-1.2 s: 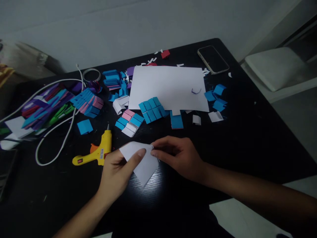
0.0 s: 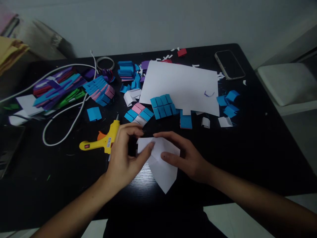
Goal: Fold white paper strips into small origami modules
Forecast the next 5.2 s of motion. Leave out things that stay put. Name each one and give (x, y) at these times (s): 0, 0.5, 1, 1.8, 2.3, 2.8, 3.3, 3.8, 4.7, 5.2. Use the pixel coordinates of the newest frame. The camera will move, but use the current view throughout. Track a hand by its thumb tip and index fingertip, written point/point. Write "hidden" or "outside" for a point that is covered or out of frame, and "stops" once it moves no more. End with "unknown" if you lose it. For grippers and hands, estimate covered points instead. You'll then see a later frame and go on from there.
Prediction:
small creased white paper piece: (159, 161) (161, 157) (161, 162) (158, 161) (154, 168) (152, 152) (160, 145) stops
left hand: (150, 144)/(145, 135) (151, 139)/(151, 135) (146, 141)/(153, 143) (147, 149)/(153, 145) (153, 154)/(153, 150) (146, 147)/(140, 145) (146, 148)/(155, 135) (153, 155)/(151, 124) (150, 144)/(150, 139) (150, 159)/(152, 126)
right hand: (159, 156)/(154, 137) (164, 149)/(157, 136) (174, 147)/(157, 140) (163, 149)/(161, 142) (159, 154)/(159, 148) (161, 187)/(154, 139) (163, 162)/(161, 128) (165, 155)/(161, 129) (165, 153)/(159, 134) (162, 160)/(161, 130)

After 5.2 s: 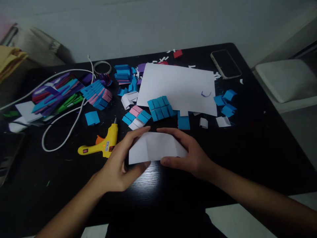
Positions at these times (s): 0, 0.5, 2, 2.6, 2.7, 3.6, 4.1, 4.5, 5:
small creased white paper piece: (157, 147) (150, 152) (152, 169) (151, 169) (153, 168) (154, 165) (157, 150) (159, 154) (162, 156)
left hand: (148, 162)/(149, 129) (138, 148)/(140, 140) (148, 158)/(149, 149) (150, 160)/(156, 150) (151, 159)/(154, 150) (148, 158)/(152, 150) (147, 146)/(145, 153) (146, 146)/(150, 141) (153, 160)/(156, 150)
right hand: (159, 163)/(158, 132) (158, 176)/(153, 139) (158, 164)/(154, 152) (157, 196)/(152, 151) (158, 203)/(150, 152) (159, 197)/(150, 148) (159, 154)/(159, 143) (169, 142)/(164, 142) (165, 145)/(167, 134)

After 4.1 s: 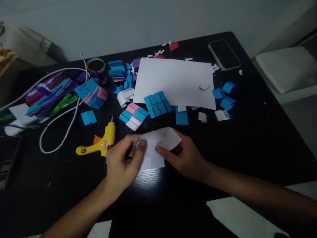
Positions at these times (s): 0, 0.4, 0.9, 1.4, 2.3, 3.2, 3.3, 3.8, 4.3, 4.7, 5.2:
small creased white paper piece: (155, 147) (156, 151) (160, 153) (171, 154) (172, 164) (171, 160) (172, 160) (171, 156) stops
left hand: (145, 144)/(143, 151) (143, 144)/(148, 138) (152, 157)/(154, 147) (148, 171)/(157, 150) (159, 158)/(159, 150) (154, 147)/(154, 143) (155, 149)/(154, 145) (154, 151)/(152, 149) (153, 149)/(151, 152) (152, 149)/(150, 152) (151, 150)/(153, 145)
right hand: (157, 151)/(157, 140) (167, 138)/(161, 138) (162, 142)/(164, 131) (167, 136)/(167, 129) (161, 152)/(167, 145) (163, 151)/(172, 141) (163, 151)/(173, 141) (167, 149)/(172, 140) (167, 150)/(172, 141) (167, 147)/(171, 139) (167, 146)/(171, 140)

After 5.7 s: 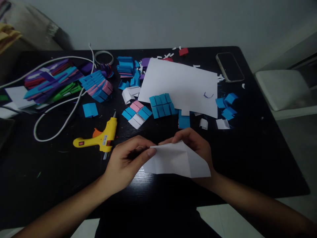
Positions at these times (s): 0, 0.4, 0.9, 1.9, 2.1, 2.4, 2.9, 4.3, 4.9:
small creased white paper piece: (175, 160) (174, 161) (158, 143) (157, 151) (158, 152) stops
left hand: (153, 149)/(155, 150) (152, 149)/(154, 152) (141, 138)/(142, 141) (152, 148)/(153, 145) (151, 148)/(152, 146) (151, 148)/(152, 148) (151, 150)/(155, 147) (147, 146)/(149, 145) (146, 143)/(147, 142)
right hand: (170, 149)/(174, 143) (168, 150)/(172, 143) (180, 127)/(171, 122) (160, 146)/(161, 143) (160, 146)/(160, 144) (161, 146)/(160, 145) (160, 148)/(159, 146) (165, 144)/(165, 138) (167, 146)/(164, 140)

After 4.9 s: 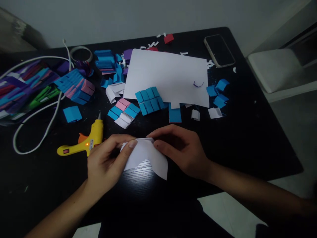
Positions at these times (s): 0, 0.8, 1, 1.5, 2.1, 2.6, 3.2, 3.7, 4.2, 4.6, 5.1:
small creased white paper piece: (145, 153) (148, 155) (157, 159) (164, 164) (165, 160) (164, 159) (152, 155) (145, 157) (144, 156) (145, 158) (147, 151)
left hand: (134, 144)/(135, 142) (136, 141)/(138, 144) (141, 149)/(143, 151) (146, 158)/(147, 158) (145, 157)/(146, 156) (145, 156)/(146, 156) (136, 148)/(135, 153) (137, 148)/(139, 151) (139, 148)/(142, 148) (140, 149)/(142, 149) (140, 146)/(141, 145)
right hand: (153, 145)/(150, 138) (156, 162)/(148, 137) (158, 154)/(153, 140) (159, 152)/(155, 138) (159, 155)/(154, 142) (162, 156)/(164, 143) (161, 146)/(156, 128) (149, 144)/(151, 139) (148, 143)/(148, 138) (149, 143)/(148, 144) (150, 140)/(151, 142)

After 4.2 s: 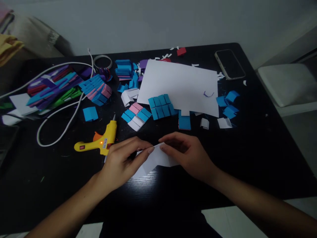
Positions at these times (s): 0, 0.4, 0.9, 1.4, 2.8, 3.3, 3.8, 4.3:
small creased white paper piece: (155, 159) (156, 161) (158, 154) (158, 151) (157, 161) (159, 164) (158, 166) (160, 148)
left hand: (150, 151)/(153, 151) (151, 152)/(152, 152) (151, 149)/(152, 148) (149, 146)/(150, 143) (148, 148)/(148, 151) (149, 150)/(151, 152) (148, 149)/(150, 150) (143, 156)/(149, 151)
right hand: (159, 147)/(159, 142) (160, 146)/(159, 147) (162, 144)/(162, 145) (164, 141)/(164, 142) (161, 148)/(159, 150) (161, 150)/(159, 152) (159, 152)/(157, 153) (165, 137)/(159, 136)

